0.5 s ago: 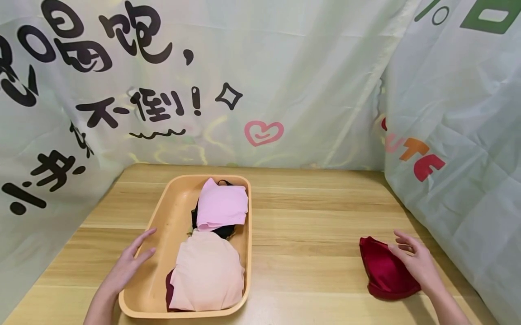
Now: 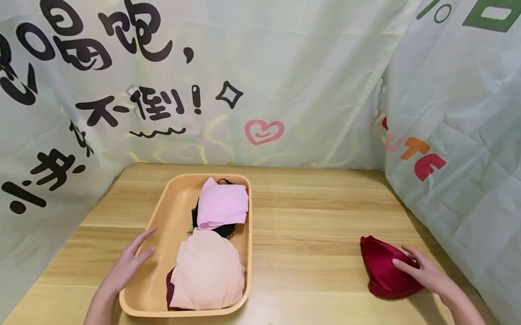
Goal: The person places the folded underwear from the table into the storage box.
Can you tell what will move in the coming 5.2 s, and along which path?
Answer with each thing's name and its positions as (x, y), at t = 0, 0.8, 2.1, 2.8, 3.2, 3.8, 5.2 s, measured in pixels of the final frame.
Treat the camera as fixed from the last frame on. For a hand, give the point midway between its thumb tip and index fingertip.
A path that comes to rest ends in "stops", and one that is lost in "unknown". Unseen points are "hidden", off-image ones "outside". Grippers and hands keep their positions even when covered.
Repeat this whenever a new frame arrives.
folded dark red bra: (390, 268) (387, 269) (363, 247) (325, 233) (305, 233) (282, 234) (219, 242)
right hand: (405, 255) (406, 255) (379, 234) (341, 220) (323, 221) (302, 221) (240, 230)

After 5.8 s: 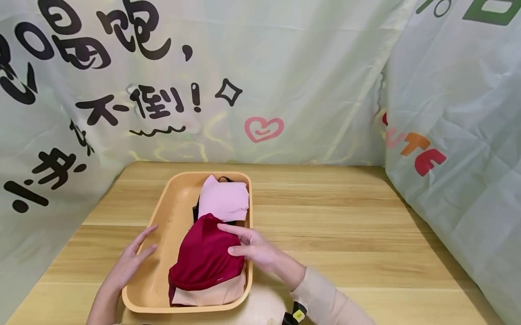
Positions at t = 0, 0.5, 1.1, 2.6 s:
folded dark red bra: (206, 255) (204, 266) (201, 269) (201, 270)
right hand: (225, 240) (222, 250) (220, 253) (303, 241)

